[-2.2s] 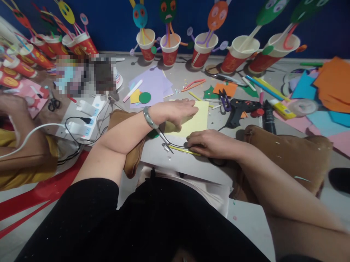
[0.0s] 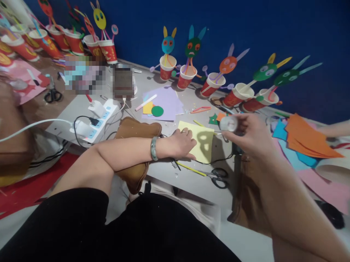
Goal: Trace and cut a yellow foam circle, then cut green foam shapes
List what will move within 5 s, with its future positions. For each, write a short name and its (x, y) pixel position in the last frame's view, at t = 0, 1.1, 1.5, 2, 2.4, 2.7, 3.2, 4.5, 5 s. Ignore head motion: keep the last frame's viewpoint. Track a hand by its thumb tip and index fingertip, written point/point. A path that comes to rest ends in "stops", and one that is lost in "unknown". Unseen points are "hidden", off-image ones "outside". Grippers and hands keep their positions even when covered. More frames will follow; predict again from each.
small clear round container: (229, 124) (188, 128) stops
left hand: (194, 158)/(191, 142) (182, 145)/(184, 144) (182, 146)/(184, 141) (182, 146)/(186, 141) (184, 145)/(186, 141) (188, 142)/(188, 136) (181, 155)/(188, 131) (186, 146)/(190, 134) (184, 145)/(189, 136)
right hand: (219, 133)/(230, 120) (187, 134)/(185, 122) (186, 134)/(187, 124) (188, 134)/(188, 124) (187, 133)/(187, 123) (189, 133)/(187, 124) (193, 133)/(192, 118) (192, 135)/(190, 127) (191, 134)/(190, 124)

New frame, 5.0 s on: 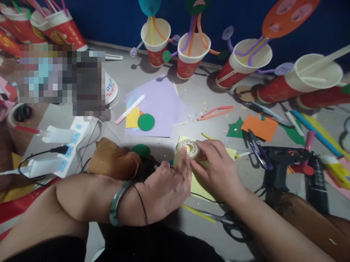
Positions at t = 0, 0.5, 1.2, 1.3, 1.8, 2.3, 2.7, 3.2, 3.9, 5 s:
small clear round container: (188, 149) (190, 149) (188, 148) (187, 148) (187, 146) (185, 149) (183, 152) (182, 150) (178, 152) (182, 150)
left hand: (181, 176)/(190, 158) (181, 178)/(189, 159) (181, 174)/(189, 157) (179, 172)/(189, 156) (187, 181)/(190, 154) (183, 183)/(185, 154) (173, 166)/(178, 163) (182, 167)/(181, 163) (177, 169)/(179, 164) (172, 166)/(181, 161)
right hand: (192, 155)/(191, 142) (189, 157)/(192, 140) (188, 157)/(191, 144) (188, 157)/(191, 144) (185, 154)/(191, 141) (232, 160)/(231, 136) (250, 189)/(249, 178) (178, 195)/(183, 194) (168, 199)/(177, 197) (264, 116)/(271, 111)

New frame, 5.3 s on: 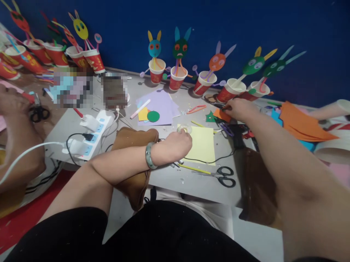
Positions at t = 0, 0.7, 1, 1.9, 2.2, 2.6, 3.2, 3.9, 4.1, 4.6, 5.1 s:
pen with black grip: (223, 106) (210, 109) (188, 109) (195, 111) (192, 101) (177, 107) (175, 110) (178, 108) (180, 107) (186, 106) (194, 106)
right hand: (225, 109)/(225, 108) (208, 106)/(200, 104) (184, 109)/(182, 109) (195, 100)/(192, 111) (184, 103)/(185, 110) (170, 112)/(177, 118) (169, 115)/(177, 121) (173, 112)/(180, 117) (176, 110)/(182, 115) (180, 109)/(186, 116) (185, 109)/(191, 116)

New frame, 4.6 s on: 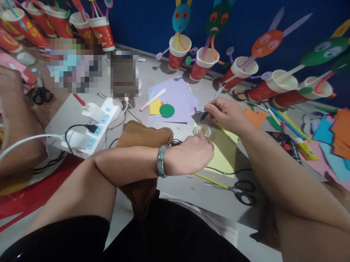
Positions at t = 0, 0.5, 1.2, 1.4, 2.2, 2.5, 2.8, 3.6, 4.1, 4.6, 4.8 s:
pen with black grip: (212, 102) (223, 104) (240, 121) (239, 126) (238, 140) (235, 147) (231, 151) (238, 135) (236, 148) (228, 140) (224, 137)
left hand: (196, 147)/(208, 138) (195, 145)/(208, 137) (196, 146)/(205, 137) (196, 145)/(203, 139) (197, 144)/(203, 141) (196, 144)/(201, 141) (196, 145)/(201, 142) (197, 144)/(201, 139) (198, 144)/(200, 141) (199, 143)/(201, 139) (199, 143)/(201, 138)
right hand: (202, 106)/(209, 114) (209, 107)/(214, 116) (223, 118)/(223, 131) (224, 122)/(222, 132) (227, 135)/(224, 144) (222, 141)/(219, 144) (219, 146)/(214, 147) (228, 131)/(223, 136) (226, 142)/(222, 148) (219, 140)/(211, 129) (216, 143)/(208, 129)

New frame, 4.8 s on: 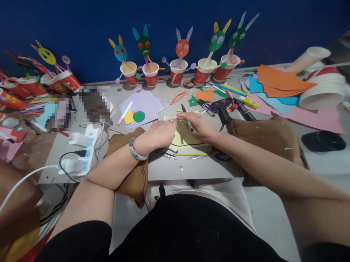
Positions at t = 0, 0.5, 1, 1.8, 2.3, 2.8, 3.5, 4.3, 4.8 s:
pen with black grip: (187, 119) (187, 119) (187, 119) (181, 142) (170, 137) (169, 135) (171, 137) (188, 132) (189, 130)
left hand: (169, 130)/(172, 126) (166, 122)/(170, 123) (162, 125)/(174, 123) (162, 125)/(172, 127) (163, 126)/(171, 128) (163, 126)/(171, 127) (163, 127)/(171, 128) (160, 126)/(172, 128) (164, 128)/(174, 128)
right hand: (184, 125)/(174, 118) (189, 128)/(175, 119) (189, 129)/(175, 119) (179, 143)/(176, 145) (172, 137)/(169, 137) (168, 136)/(165, 133) (171, 138)/(168, 138) (182, 133)/(181, 133) (185, 131)/(183, 132)

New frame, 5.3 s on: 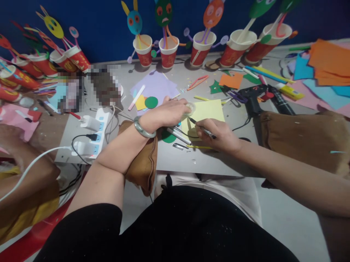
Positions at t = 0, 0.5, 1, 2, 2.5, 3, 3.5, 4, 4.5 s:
pen with black grip: (202, 128) (188, 127) (188, 127) (193, 123) (198, 124) (204, 125) (210, 119) (224, 120) (209, 84)
left hand: (176, 116)/(186, 119) (175, 115)/(185, 119) (177, 114)/(187, 119) (177, 114)/(186, 120) (175, 114)/(186, 119) (176, 114)/(186, 120) (174, 114)/(186, 119) (175, 114)/(185, 119) (185, 105)/(190, 104)
right hand: (198, 129)/(195, 130) (189, 126)/(184, 127) (188, 127)/(184, 128) (188, 123)/(187, 126) (193, 125)/(191, 126) (198, 125)/(197, 126) (205, 121)/(203, 122) (211, 122)/(202, 118) (185, 114)/(192, 103)

